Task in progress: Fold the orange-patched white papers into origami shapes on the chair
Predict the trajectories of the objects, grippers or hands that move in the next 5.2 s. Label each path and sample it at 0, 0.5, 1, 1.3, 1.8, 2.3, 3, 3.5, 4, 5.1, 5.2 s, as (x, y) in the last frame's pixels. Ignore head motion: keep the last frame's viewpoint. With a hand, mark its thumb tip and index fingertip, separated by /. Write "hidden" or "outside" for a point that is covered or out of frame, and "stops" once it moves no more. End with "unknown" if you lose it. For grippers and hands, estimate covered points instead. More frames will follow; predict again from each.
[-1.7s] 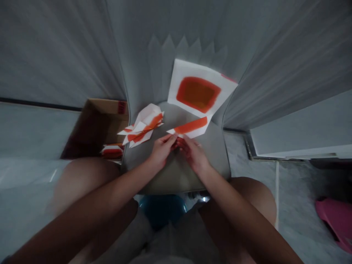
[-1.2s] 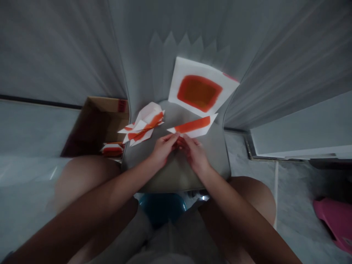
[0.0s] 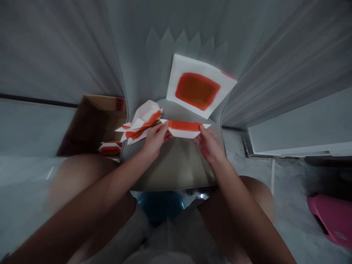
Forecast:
folded orange-and-white paper: (184, 128) (183, 127) (182, 128) (182, 127) (190, 145) (180, 164) (181, 182) (188, 162) hidden (196, 161) (196, 161)
folded orange-and-white paper: (146, 111) (146, 111) (146, 111) (146, 111) (146, 111) (146, 111) (146, 111) hidden hidden (167, 168) (168, 168)
bunch of folded orange-and-white papers: (140, 127) (140, 127) (140, 127) (140, 127) (140, 127) (140, 127) (138, 128) (149, 120) (145, 122) (144, 126) (144, 126)
left hand: (170, 120)/(171, 125) (164, 115)/(166, 117) (160, 115)/(165, 116) (160, 113)/(164, 115) (182, 148)/(182, 149) (170, 171)/(171, 167) (135, 139)/(133, 130) (140, 123)/(143, 118) (147, 133)/(155, 128) (166, 163)/(167, 163) (164, 163)/(165, 163)
right hand: (199, 123)/(196, 125) (201, 120)/(196, 124) (203, 122)/(199, 125) (204, 122)/(200, 124) (203, 128)/(201, 134) (188, 168)/(185, 163) (185, 185)/(185, 187) (193, 146)/(200, 137) unknown

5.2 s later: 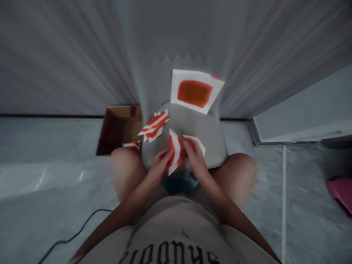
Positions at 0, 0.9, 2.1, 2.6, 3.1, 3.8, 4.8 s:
folded orange-and-white paper: (175, 152) (185, 153) (185, 158) (183, 168) (183, 179) (180, 162) (175, 167)
left hand: (173, 150)/(174, 151) (180, 165)/(180, 161) (166, 160)/(168, 158) (169, 161)/(171, 166) (183, 183)/(184, 185) (180, 170)/(180, 168) (170, 159)/(169, 153)
right hand: (185, 141)/(184, 139) (185, 162)/(187, 166) (198, 147)/(197, 140) (198, 155)/(197, 156) (188, 156)/(184, 150) (184, 175)/(185, 175) (186, 175)/(185, 180)

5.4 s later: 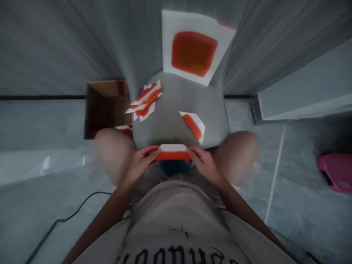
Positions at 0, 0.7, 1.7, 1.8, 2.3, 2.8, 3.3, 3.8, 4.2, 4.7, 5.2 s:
folded orange-and-white paper: (194, 125) (194, 125) (197, 126) (198, 126) (193, 134) (177, 157) (166, 153) (162, 139) (176, 145) (186, 141) (188, 141)
folded orange-and-white paper: (173, 153) (180, 148) (193, 125) (194, 125) (189, 133) (178, 156) (170, 151) (165, 138) (177, 144) (182, 142) (183, 143)
bunch of folded orange-and-white papers: (146, 101) (146, 101) (146, 101) (146, 101) (146, 101) (146, 101) (146, 101) (146, 101) (147, 104) (147, 113) (142, 115)
left hand: (161, 149)/(161, 147) (167, 144)/(170, 145) (193, 120)/(191, 112) (193, 122)/(190, 113) (188, 130)/(182, 126) (175, 154)/(174, 155) (171, 156)/(164, 157) (156, 126)/(161, 131) (147, 98)/(142, 101) (148, 113)/(141, 109) (137, 110)/(131, 109)
right hand: (187, 149)/(184, 151) (197, 145)/(193, 150) (201, 136)/(203, 141) (201, 135)/(205, 138) (198, 137)/(200, 140) (192, 150)/(193, 153) (176, 147)/(177, 143) (171, 131)/(172, 133) (183, 138)/(184, 141) (191, 136)/(187, 140) (191, 136)/(188, 142)

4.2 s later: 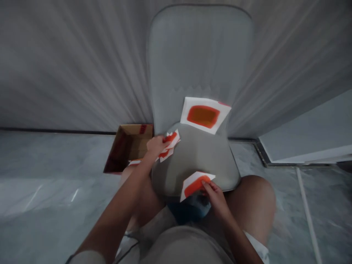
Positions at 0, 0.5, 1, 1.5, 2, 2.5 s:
folded orange-and-white paper: (196, 186) (204, 182) (206, 183) (205, 184) (214, 186) (210, 173)
folded orange-and-white paper: (195, 184) (199, 182) (200, 183) (200, 183) (209, 185) (206, 171)
bunch of folded orange-and-white papers: (169, 145) (168, 153) (164, 155) (173, 157) (189, 161) (188, 166)
left hand: (170, 141)/(165, 142) (169, 153)/(163, 149) (163, 151)/(157, 150) (179, 159)/(169, 153) (191, 167)/(186, 160) (199, 170)/(194, 163)
right hand: (201, 179)/(201, 182) (207, 177)/(203, 181) (207, 177)/(204, 183) (207, 178)/(204, 184) (215, 179)/(211, 181) (210, 167)/(207, 169)

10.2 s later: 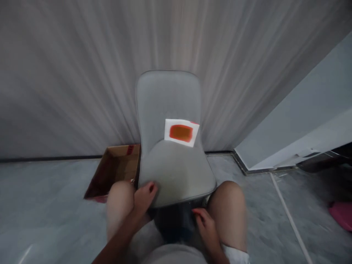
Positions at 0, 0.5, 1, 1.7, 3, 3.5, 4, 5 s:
white paper sheet with orange and gold patch: hidden hidden (180, 133) (181, 132) (182, 129) (182, 178) (184, 179) (178, 179)
left hand: (154, 185)/(154, 189) (157, 196)/(157, 202) (156, 194)/(157, 200) (156, 193)/(155, 198) (157, 194)/(156, 198) (165, 178)/(169, 182) (173, 181)/(170, 185) (157, 173)/(160, 174)
right hand: (197, 214)/(189, 209) (190, 156)/(186, 149) (191, 130)/(187, 124) (192, 130)/(188, 126) (189, 135)/(187, 135) (193, 182)/(194, 181) (196, 183)/(195, 185) (193, 175)/(190, 174)

